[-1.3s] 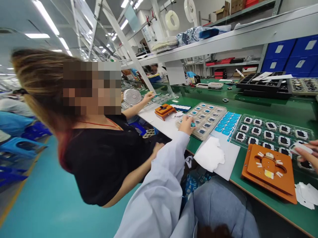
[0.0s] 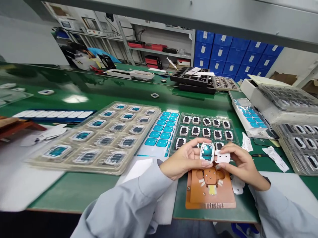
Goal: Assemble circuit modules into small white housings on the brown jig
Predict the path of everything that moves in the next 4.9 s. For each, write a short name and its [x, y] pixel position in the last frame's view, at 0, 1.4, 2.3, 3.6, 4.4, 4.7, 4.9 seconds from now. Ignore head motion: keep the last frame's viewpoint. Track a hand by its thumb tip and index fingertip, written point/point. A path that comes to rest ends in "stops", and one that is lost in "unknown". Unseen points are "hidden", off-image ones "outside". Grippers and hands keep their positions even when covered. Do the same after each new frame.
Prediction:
teal circuit module in white housing: [207, 153] [206, 152] [212, 154] [208, 162] [209, 166] stops
white cover plate with slot and holes: [223, 157] [226, 161] [228, 159] [215, 162] [217, 166] stops
left hand: [212, 165]/[210, 143] [209, 162]/[208, 145] [209, 150]/[214, 143] [215, 175]/[220, 153] [215, 179]/[219, 157] stops
right hand: [219, 164]/[219, 154] [228, 166]/[226, 155] [228, 165]/[228, 155] [220, 170]/[214, 161] [223, 173]/[217, 166] stops

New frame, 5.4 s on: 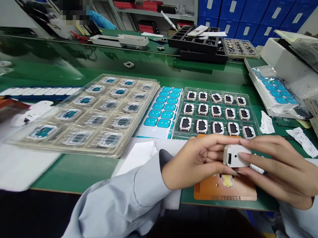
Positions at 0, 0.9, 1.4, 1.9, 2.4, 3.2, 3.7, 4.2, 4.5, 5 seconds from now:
left hand: [235, 173]/[242, 144] [236, 173]/[242, 145] [237, 177]/[242, 146] [238, 175]/[242, 146] [237, 176]/[242, 147] [234, 176]/[242, 148] [236, 174]/[243, 147] [233, 169]/[244, 142] [227, 166]/[242, 140] [227, 167]/[241, 139]

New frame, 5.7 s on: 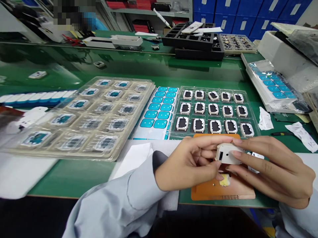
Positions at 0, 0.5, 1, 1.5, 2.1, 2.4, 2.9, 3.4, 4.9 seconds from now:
teal circuit module in white housing: [220, 152] [219, 152] [220, 152] [233, 154] [235, 155] [235, 155] [232, 148] [229, 172] [233, 172]
white cover plate with slot and holes: [230, 155] [231, 156] [232, 155] [234, 157] [234, 157] [235, 158] [235, 152] [239, 173] [237, 173]
left hand: [226, 169]/[238, 140] [230, 168]/[238, 144] [231, 170]/[234, 146] [228, 167]/[242, 151] [224, 162]/[242, 157] [224, 162]/[243, 157] [230, 171]/[247, 140] [246, 201]/[246, 163] [253, 207]/[242, 174]
right hand: [237, 164]/[232, 153] [247, 164]/[243, 154] [248, 153]/[246, 147] [251, 157]/[246, 151] [250, 160]/[246, 155] [250, 160]/[245, 154] [250, 159]/[258, 143] [246, 181]/[236, 183] [239, 187]/[240, 175]

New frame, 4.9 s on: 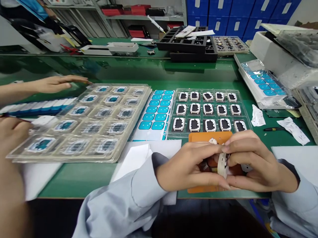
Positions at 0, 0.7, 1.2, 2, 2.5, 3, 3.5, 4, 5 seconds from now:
teal circuit module in white housing: [222, 165] [217, 161] [217, 160] [218, 160] [216, 161] [216, 161] [215, 163] [217, 168] [218, 165]
white cover plate with slot and holes: [226, 165] [227, 168] [227, 166] [228, 166] [226, 167] [225, 167] [224, 168] [224, 172] [223, 169]
left hand: [238, 193]/[231, 166] [230, 194]/[237, 153] [230, 200]/[233, 155] [231, 197]/[233, 155] [227, 187]/[232, 157] [228, 186]/[228, 156] [227, 187]/[231, 163] [226, 192]/[235, 172] [226, 189]/[229, 163]
right hand: [227, 177]/[228, 166] [238, 179]/[232, 176] [247, 184]/[233, 182] [253, 181]/[235, 180] [251, 184]/[233, 180] [251, 184]/[229, 179] [243, 179]/[230, 176] [242, 179]/[232, 179] [247, 179]/[229, 178]

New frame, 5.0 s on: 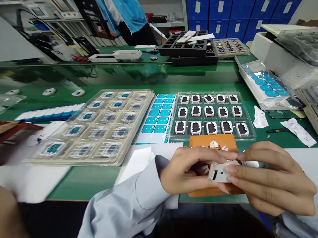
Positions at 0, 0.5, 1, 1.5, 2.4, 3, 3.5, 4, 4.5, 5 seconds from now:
teal circuit module in white housing: [219, 169] [222, 168] [222, 168] [224, 168] [225, 165] [222, 163] [226, 163] [227, 166] [229, 168] [231, 168]
white cover plate with slot and holes: [224, 173] [224, 173] [227, 172] [227, 170] [225, 170] [224, 166] [225, 168] [227, 171] [228, 173] [230, 172]
left hand: [227, 194]/[228, 168] [225, 194]/[230, 170] [233, 193]/[229, 167] [234, 190]/[232, 166] [224, 181]/[230, 168] [226, 200]/[225, 153] [228, 186]/[226, 165] [228, 186]/[229, 168] [222, 174]/[227, 172] [224, 177]/[230, 175]
right hand: [249, 183]/[230, 183] [248, 173]/[247, 174] [237, 165]/[235, 166] [230, 162]/[235, 165] [240, 165]/[227, 164] [240, 165]/[226, 162] [240, 167]/[229, 164] [243, 170]/[234, 169] [242, 174]/[228, 165] [237, 168]/[229, 167]

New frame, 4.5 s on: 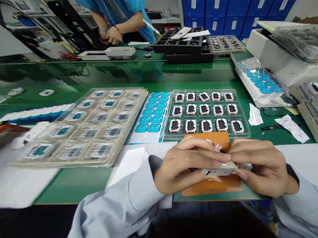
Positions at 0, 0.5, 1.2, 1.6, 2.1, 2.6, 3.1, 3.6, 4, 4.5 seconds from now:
teal circuit module in white housing: [221, 167] [223, 167] [224, 167] [221, 170] [222, 171] [216, 162] [216, 159] [211, 156] [212, 156] [216, 164]
white cover plate with slot and holes: [220, 171] [222, 170] [223, 172] [220, 174] [223, 174] [218, 164] [219, 160] [214, 156] [215, 155] [220, 164]
left hand: [215, 173]/[218, 171] [216, 176]/[222, 174] [218, 180]/[222, 175] [219, 183]/[230, 171] [223, 195]/[244, 153] [219, 185]/[235, 137] [219, 176]/[232, 140] [214, 163]/[225, 138] [217, 167]/[224, 137] [223, 181]/[235, 142]
right hand: [234, 172]/[219, 163] [229, 166]/[220, 165] [233, 175]/[214, 165] [230, 172]/[217, 168] [230, 169]/[237, 182] [225, 168]/[218, 163] [219, 174]/[226, 170] [231, 165]/[223, 164] [229, 164]/[222, 168] [229, 174]/[221, 165]

